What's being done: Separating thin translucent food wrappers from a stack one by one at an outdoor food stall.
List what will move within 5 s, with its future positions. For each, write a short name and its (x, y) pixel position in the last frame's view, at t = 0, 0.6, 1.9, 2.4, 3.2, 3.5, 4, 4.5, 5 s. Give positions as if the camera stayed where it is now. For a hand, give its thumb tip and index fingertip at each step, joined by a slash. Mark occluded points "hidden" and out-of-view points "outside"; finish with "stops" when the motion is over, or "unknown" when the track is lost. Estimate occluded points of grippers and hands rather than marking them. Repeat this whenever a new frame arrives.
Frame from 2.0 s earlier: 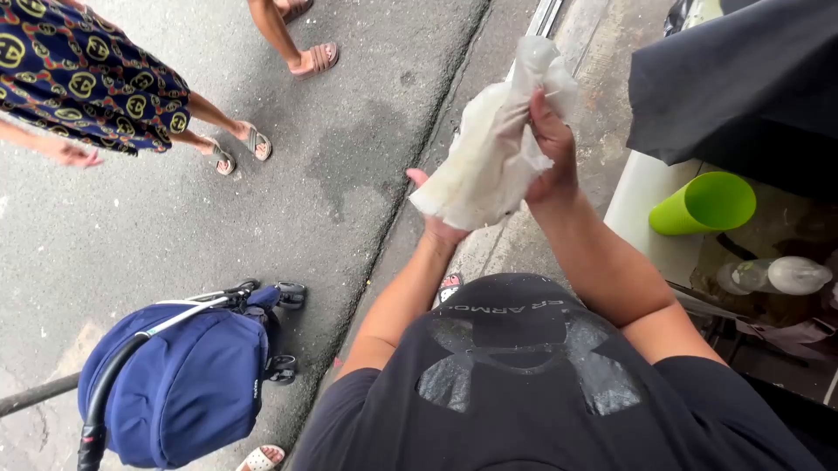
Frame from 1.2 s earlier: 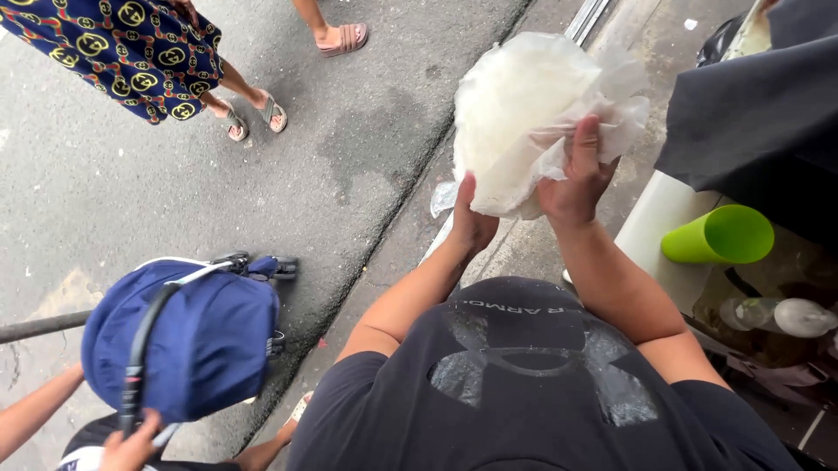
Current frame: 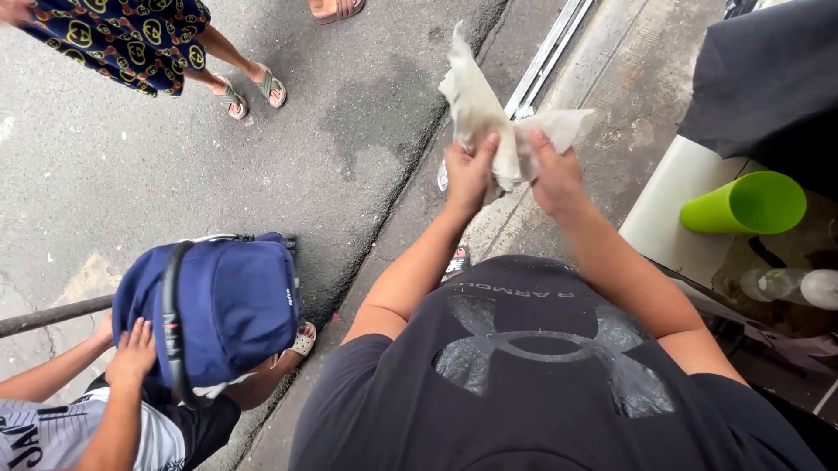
stack of thin white food wrappers: (474, 107) (458, 104) (449, 126) (466, 129) (511, 87) (517, 87) (504, 101) (507, 141) (518, 103)
single translucent food wrapper: (547, 135) (569, 118) (590, 131) (543, 144) (586, 132) (589, 143) (594, 149) (590, 158) (606, 125)
left hand: (501, 132)/(491, 121) (450, 118)/(449, 109) (437, 132)/(443, 119) (465, 126)/(465, 115) (549, 211)/(544, 143) (553, 175)/(547, 152) (498, 128)/(499, 105) (525, 144)/(511, 129) (535, 129)/(497, 102)
right hand: (533, 127)/(536, 121) (576, 119)/(568, 97) (622, 108)/(614, 111) (548, 179)/(505, 149) (539, 170)/(544, 136) (525, 155)/(550, 131) (552, 145)/(566, 121) (519, 163)/(532, 162) (561, 137)/(577, 108)

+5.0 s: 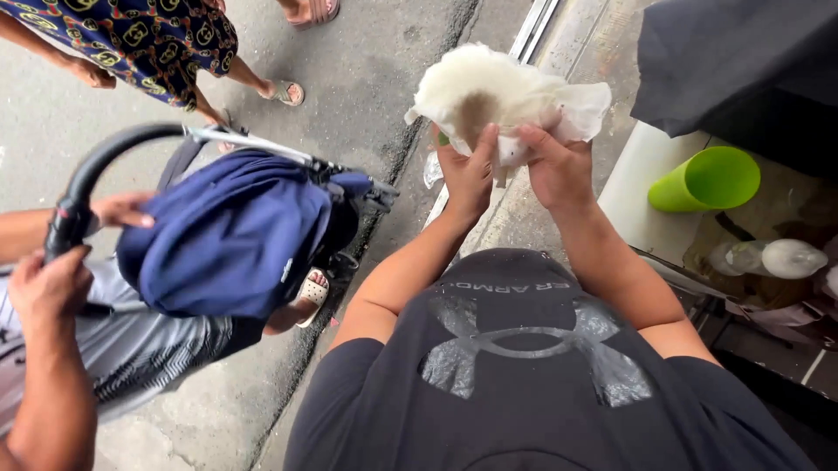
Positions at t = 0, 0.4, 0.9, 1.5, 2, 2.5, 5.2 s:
stack of thin white food wrappers: (477, 97) (476, 96) (488, 105) (473, 110) (456, 115) (430, 117) (527, 210)
single translucent food wrapper: (566, 113) (564, 111) (573, 120) (568, 127) (574, 123) (594, 112) outside
left hand: (496, 122)/(456, 98) (496, 122)/(461, 93) (501, 129)/(467, 102) (487, 119)/(446, 98) (463, 107)/(437, 97) (420, 111)/(391, 100) (514, 204)/(490, 187)
right hand: (523, 128)/(536, 98) (523, 116)/(536, 85) (517, 121)/(539, 91) (536, 125)/(556, 92) (562, 131)/(575, 103) (577, 123)/(583, 94) unknown

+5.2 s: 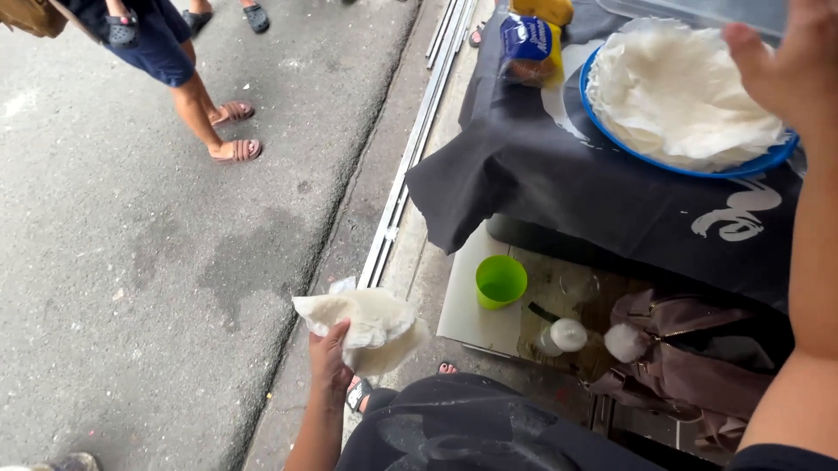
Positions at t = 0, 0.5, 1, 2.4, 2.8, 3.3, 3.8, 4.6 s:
stack of thin white food wrappers: (367, 327) (370, 346) (360, 333) (263, 174) (272, 193) (319, 222) (307, 233) (272, 263)
left hand: (351, 324)/(333, 312) (350, 339)/(333, 330) (353, 333)/(312, 311) (272, 204)/(277, 173) (284, 218)/(285, 193) (331, 231)/(326, 206) (318, 249)/(312, 210) (266, 267)/(281, 268)

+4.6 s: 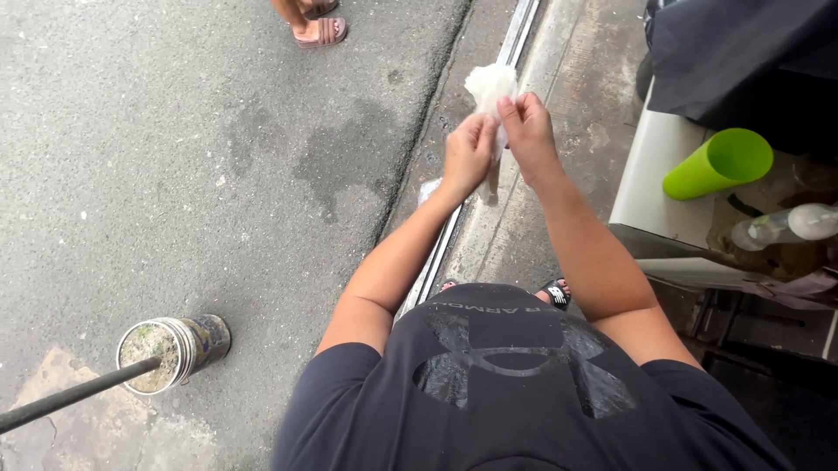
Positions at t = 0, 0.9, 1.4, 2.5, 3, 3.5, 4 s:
stack of thin white food wrappers: (491, 115) (445, 145) (386, 152) (379, 175) (386, 180) (391, 190) (413, 119)
left hand: (489, 118)/(497, 123) (429, 118)/(422, 143) (364, 142)/(369, 166) (352, 167)/(361, 183) (364, 163)/(372, 179) (369, 171)/(376, 183) (410, 115)/(411, 127)
right hand: (510, 99)/(507, 116) (561, 10)/(563, 12) (521, 31)/(525, 28) (545, 81)/(547, 85) (491, 119)/(491, 125) (472, 57)/(475, 64) (405, 109)/(414, 123)

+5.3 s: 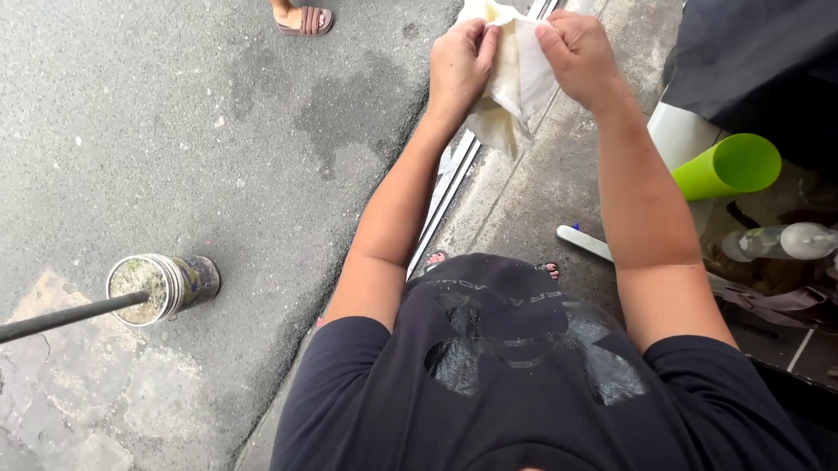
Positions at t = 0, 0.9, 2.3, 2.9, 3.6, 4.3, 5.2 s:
stack of thin white food wrappers: (508, 76) (486, 113) (477, 104) (460, 131) (421, 136) (411, 121) (417, 126)
left hand: (496, 27)/(481, 54) (490, 76)/(478, 88) (472, 81)/(460, 103) (459, 119)/(459, 136) (407, 112)/(407, 132) (402, 99)/(392, 125) (417, 115)/(410, 127)
right hand: (535, 24)/(554, 60) (497, 74)/(501, 73) (499, 70)/(510, 87) (448, 119)/(462, 130) (441, 103)/(454, 131) (426, 90)/(447, 111) (433, 110)/(447, 124)

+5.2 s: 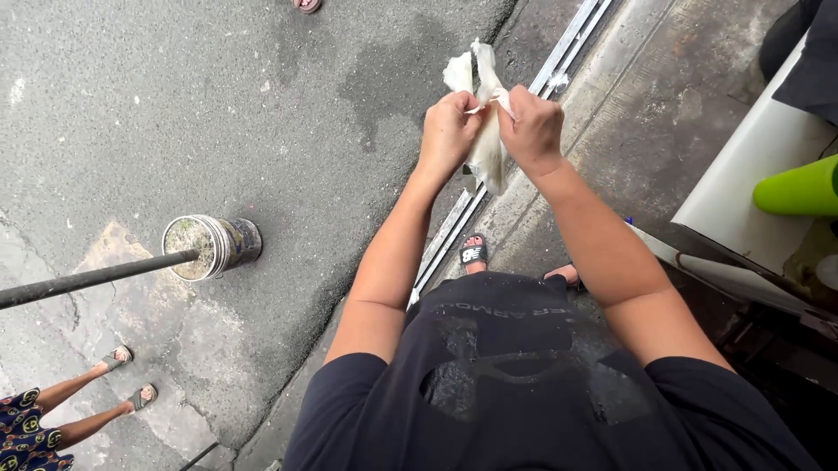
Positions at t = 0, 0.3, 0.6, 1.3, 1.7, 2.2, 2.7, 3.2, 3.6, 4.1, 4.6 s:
stack of thin white food wrappers: (483, 118) (487, 111) (493, 138) (528, 120) (536, 116) (532, 109) (539, 107) (560, 103) (582, 85) (537, 92) (525, 99)
left hand: (485, 106)/(476, 118) (492, 110)/(482, 120) (506, 133)/(488, 134) (536, 125)/(508, 127) (533, 105)/(515, 115) (549, 96)/(542, 101) (554, 94)/(541, 102) (580, 97)/(563, 105) (575, 74)/(562, 92) (535, 80)/(529, 93) (521, 105)/(510, 114)
right hand: (502, 99)/(517, 117) (499, 99)/(512, 109) (496, 124)/(504, 109) (544, 107)/(554, 130) (555, 97)/(556, 116) (562, 95)/(572, 91) (568, 82)/(572, 86) (583, 87)/(588, 76) (620, 62)/(616, 65) (549, 84)/(560, 90) (524, 80)/(531, 76)

